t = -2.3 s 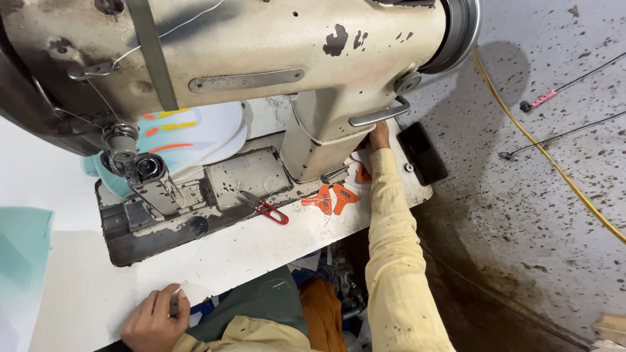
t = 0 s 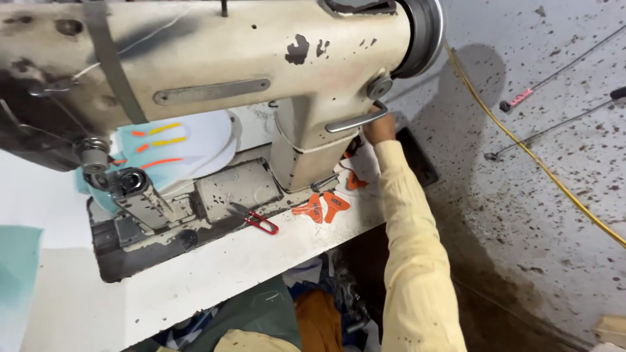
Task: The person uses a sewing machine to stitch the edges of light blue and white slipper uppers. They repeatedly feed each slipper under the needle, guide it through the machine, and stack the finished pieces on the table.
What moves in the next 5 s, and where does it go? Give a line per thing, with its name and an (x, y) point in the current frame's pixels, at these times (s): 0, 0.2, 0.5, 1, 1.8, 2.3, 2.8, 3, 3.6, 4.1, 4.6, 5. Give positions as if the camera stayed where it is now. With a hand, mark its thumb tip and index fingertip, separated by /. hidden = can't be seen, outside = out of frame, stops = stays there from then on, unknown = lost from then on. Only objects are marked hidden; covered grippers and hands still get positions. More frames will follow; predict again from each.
right hand: (365, 111)/(367, 95) (355, 115)/(351, 104) (368, 136)/(358, 131) (366, 116)/(363, 114) (367, 123)/(364, 120) (362, 123)/(360, 110) (368, 139)/(357, 130) (368, 116)/(363, 115) (373, 141)/(370, 135) (368, 87)/(369, 76) (373, 82)/(374, 69) (265, 246)/(258, 236)

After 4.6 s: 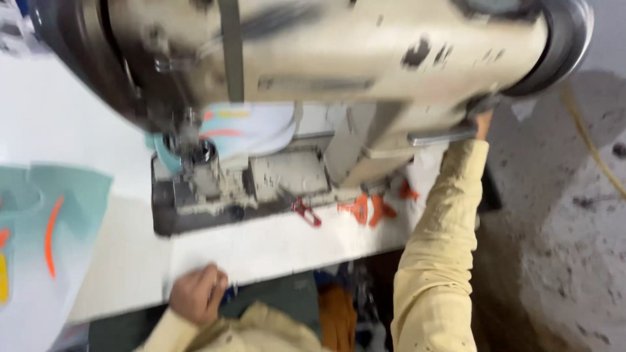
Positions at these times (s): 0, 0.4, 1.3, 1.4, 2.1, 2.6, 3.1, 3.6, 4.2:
red thread snips: (303, 210) (306, 215) (433, 168) (421, 175) (326, 227) stops
small metal bobbin with white thread: hidden (167, 307) hidden hidden (212, 263) (194, 242) (175, 172) stops
left hand: (224, 276)/(220, 277) (159, 306)/(185, 298) outside outside (243, 251)/(235, 217) (182, 268)/(173, 247) (177, 293)/(194, 282) (186, 322)/(203, 311) (101, 234)/(107, 215)
right hand: (467, 103)/(470, 89) (315, 238)/(312, 226) (435, 164)/(440, 163) (439, 167)/(440, 164) (280, 239)/(267, 231) (225, 227)/(226, 216) (230, 165)/(214, 161) (240, 156)/(238, 154) (256, 245)/(256, 225)

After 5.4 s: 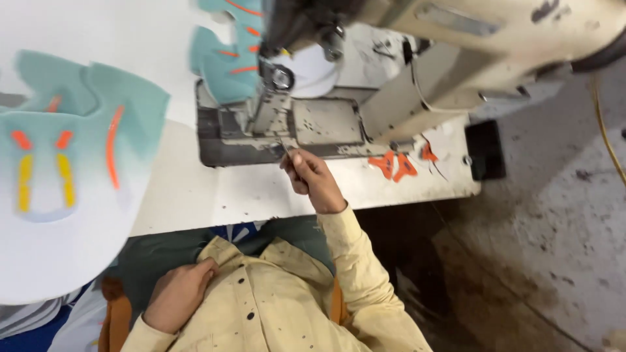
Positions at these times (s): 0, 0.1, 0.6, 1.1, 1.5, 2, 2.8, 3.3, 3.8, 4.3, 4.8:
red thread snips: (291, 154) (286, 160) (268, 143) (282, 152) (279, 151) (313, 190) (450, 227) (470, 222) (423, 296) (373, 152) (357, 160)
light blue and white slipper upper: (54, 184) (54, 184) (54, 184) (54, 184) (54, 184) (54, 184) (54, 184) (54, 184) (54, 184) (54, 184) (55, 163)
left hand: (212, 273)/(214, 272) (210, 276)/(216, 272) (187, 291)/(199, 282) (196, 294)/(193, 297) (183, 301)/(181, 302) (233, 249)/(235, 243) (361, 165)/(361, 158) (471, 197)/(467, 197) (319, 231)/(320, 218) (246, 250)/(245, 236) (14, 211)/outside
right hand: (299, 153)/(288, 164) (296, 157)/(283, 169) (273, 135)/(268, 152) (288, 144)/(281, 157) (283, 141)/(274, 154) (320, 188)/(300, 196) (443, 225)/(432, 224) (463, 212)/(453, 186) (420, 292)/(429, 296) (370, 147)/(374, 135) (326, 167)/(323, 157)

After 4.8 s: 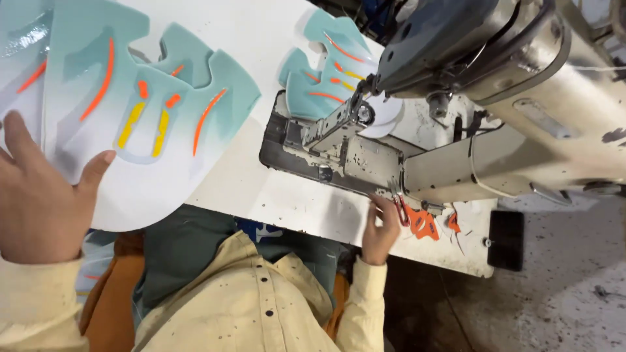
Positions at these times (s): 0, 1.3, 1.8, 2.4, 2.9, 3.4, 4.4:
light blue and white slipper upper: (143, 127) (180, 156) (185, 162) (211, 204) (236, 213) (251, 184) (261, 143)
left hand: (113, 161)/(24, 128) (155, 208)/(139, 167) (160, 208)/(146, 168) (181, 246)/(181, 215) (210, 245)/(210, 217) (229, 219)/(229, 198) (243, 175)/(237, 153)
right hand: (373, 202)/(373, 193) (384, 112)/(381, 104) (375, 115)/(370, 106) (383, 134)/(365, 134) (340, 153)/(327, 166) (353, 119)/(336, 139) (335, 150)/(322, 151)

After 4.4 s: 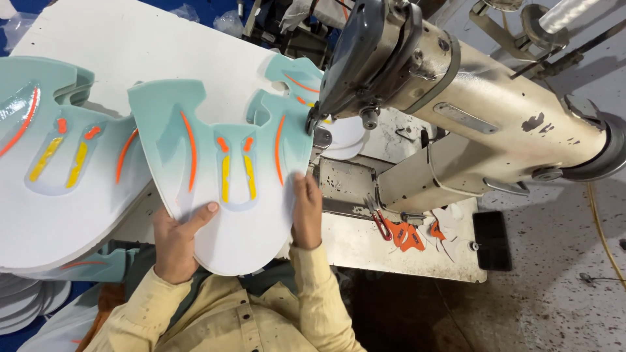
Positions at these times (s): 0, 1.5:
light blue and white slipper upper: (238, 176) (252, 129)
left hand: (213, 207)/(207, 188) (231, 161)/(224, 140)
right hand: (299, 174)/(290, 177) (352, 104)/(340, 104)

